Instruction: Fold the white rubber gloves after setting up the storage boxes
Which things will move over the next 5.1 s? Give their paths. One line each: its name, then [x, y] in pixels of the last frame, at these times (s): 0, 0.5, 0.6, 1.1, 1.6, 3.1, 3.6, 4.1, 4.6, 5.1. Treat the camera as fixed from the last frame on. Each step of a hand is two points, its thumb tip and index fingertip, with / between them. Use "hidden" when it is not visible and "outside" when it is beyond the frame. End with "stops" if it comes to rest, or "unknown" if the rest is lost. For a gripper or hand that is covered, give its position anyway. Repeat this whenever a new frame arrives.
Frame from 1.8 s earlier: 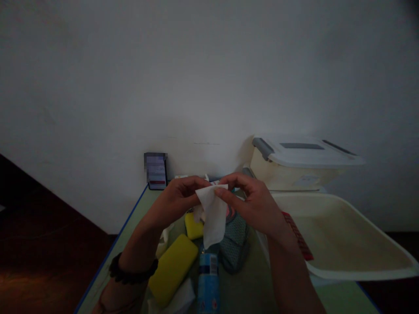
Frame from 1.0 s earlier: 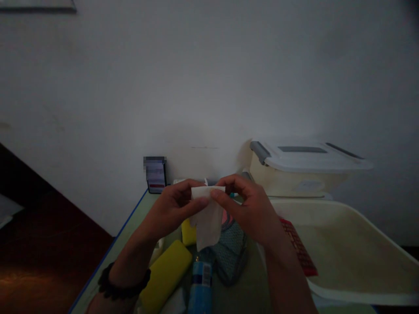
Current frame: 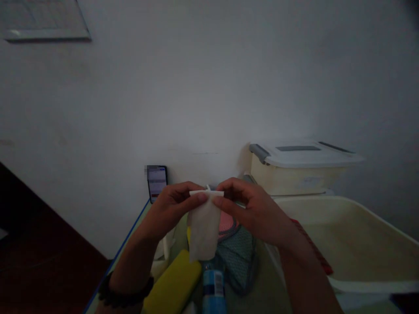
white rubber glove: [205, 224] [195, 223] [195, 227] [197, 232] [209, 230] [203, 225] [208, 231] [210, 237] [213, 248] [205, 232]
left hand: [210, 196]/[208, 202] [205, 193]/[205, 196] [206, 194]/[206, 197] [207, 195]/[205, 197] [212, 193]/[210, 195] [202, 196]/[205, 192] [204, 203]/[205, 201] [207, 206]/[207, 204] [202, 204]/[207, 202] [208, 202]/[206, 200]
right hand: [212, 199]/[212, 199] [206, 198]/[209, 197] [206, 198]/[209, 198] [207, 198]/[209, 201] [212, 191]/[213, 193] [211, 197]/[209, 196] [214, 204]/[210, 200] [212, 207]/[210, 205] [215, 205]/[213, 204] [210, 201]/[208, 199]

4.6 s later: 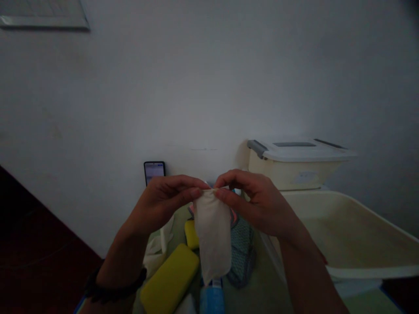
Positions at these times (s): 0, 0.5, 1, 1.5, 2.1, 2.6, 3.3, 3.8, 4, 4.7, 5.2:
white rubber glove: [213, 234] [205, 220] [203, 215] [197, 212] [197, 212] [196, 212] [196, 213] [201, 206] [207, 198] [206, 193] [208, 217]
left hand: [202, 193]/[207, 191] [208, 192]/[206, 189] [207, 186]/[204, 184] [202, 185]/[199, 184] [203, 185]/[201, 183] [202, 186]/[201, 184] [204, 185]/[201, 183] [201, 176]/[200, 170] [208, 189]/[206, 173] [207, 185]/[210, 187] [209, 210]/[203, 207]
right hand: [215, 193]/[213, 193] [211, 190]/[208, 190] [215, 185]/[213, 186] [220, 182]/[210, 182] [221, 188]/[215, 188] [219, 189]/[215, 190] [217, 186]/[212, 185] [203, 201]/[200, 204] [206, 192]/[202, 193] [207, 190]/[206, 189] [211, 214]/[213, 218]

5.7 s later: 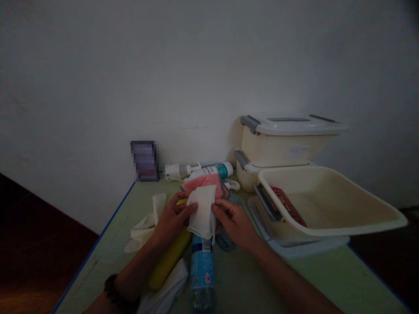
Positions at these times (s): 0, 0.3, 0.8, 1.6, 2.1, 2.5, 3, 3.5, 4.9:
left hand: [200, 203]/[190, 199] [200, 207]/[192, 200] [204, 213]/[193, 199] [197, 200]/[193, 197] [204, 207]/[193, 198] [204, 210]/[193, 199] [207, 213]/[195, 200] [190, 205]/[205, 204] [201, 211]/[191, 203]
right hand: [211, 207]/[207, 212] [214, 205]/[216, 209] [214, 208]/[220, 210] [211, 214]/[214, 213] [208, 215]/[219, 211] [209, 213]/[217, 213] [212, 205]/[205, 211] [213, 203]/[211, 199] [215, 207]/[217, 211]

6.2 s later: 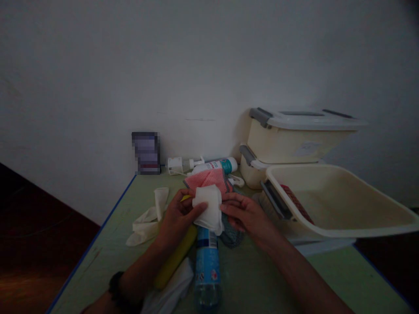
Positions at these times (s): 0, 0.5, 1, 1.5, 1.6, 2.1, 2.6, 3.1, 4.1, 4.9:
white rubber glove: [209, 208] [207, 210] [209, 214] [206, 206] [208, 199] [188, 136] [192, 134] [193, 141] [198, 137] [205, 145]
left hand: [210, 205]/[195, 198] [209, 203]/[195, 200] [212, 208]/[196, 199] [207, 197]/[192, 194] [208, 190]/[192, 186] [185, 122]/[166, 127] [186, 123]/[165, 129] [184, 131]/[175, 131] [185, 125]/[176, 135] [206, 142]/[185, 142]
right hand: [219, 206]/[220, 203] [218, 208]/[217, 207] [214, 210]/[220, 209] [216, 210]/[220, 204] [219, 203]/[222, 199] [208, 145]/[207, 145] [213, 140]/[206, 144] [207, 154]/[205, 157] [216, 146]/[217, 159] [218, 155]/[219, 153]

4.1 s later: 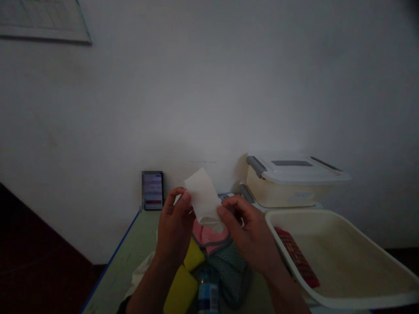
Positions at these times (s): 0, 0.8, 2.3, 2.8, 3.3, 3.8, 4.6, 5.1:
white rubber glove: [204, 198] [209, 203] [226, 210] [227, 205] [228, 208] [226, 210] stops
left hand: [193, 192]/[185, 194] [210, 205]/[193, 200] [232, 231]/[232, 233] [233, 236]/[230, 235] [219, 213]/[231, 224] [206, 203]/[231, 215] [225, 219]/[226, 224] [218, 215]/[221, 214]
right hand: [219, 207]/[219, 216] [220, 214]/[222, 207] [232, 197]/[240, 206] [235, 194]/[235, 194] [238, 192]/[241, 193] [234, 195]/[237, 194] [234, 196]/[235, 183] [235, 195]/[231, 190]

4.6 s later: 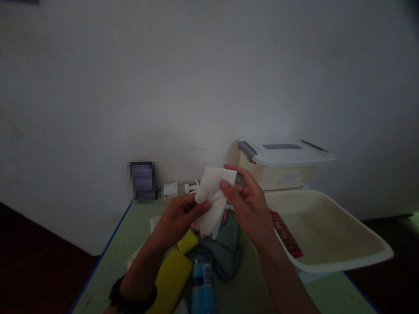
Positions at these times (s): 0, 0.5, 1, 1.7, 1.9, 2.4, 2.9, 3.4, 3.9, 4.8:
white rubber glove: [215, 198] [215, 197] [214, 193] [216, 204] [218, 205] [207, 199] [202, 196] [203, 198] [204, 197] [201, 199]
left hand: [214, 204]/[216, 209] [207, 201]/[211, 199] [210, 202]/[209, 198] [207, 203]/[195, 198] [206, 204]/[202, 206] [202, 195]/[186, 190] [195, 190]/[183, 187] [201, 194]/[189, 182] [201, 194]/[190, 185] [197, 190]/[189, 185]
right hand: [222, 182]/[224, 168] [224, 180]/[220, 176] [222, 183]/[219, 186] [220, 182]/[217, 186] [222, 182]/[223, 185] [216, 190]/[215, 175] [216, 198]/[213, 179] [214, 196]/[212, 197] [213, 195]/[218, 180] [209, 200]/[206, 186]

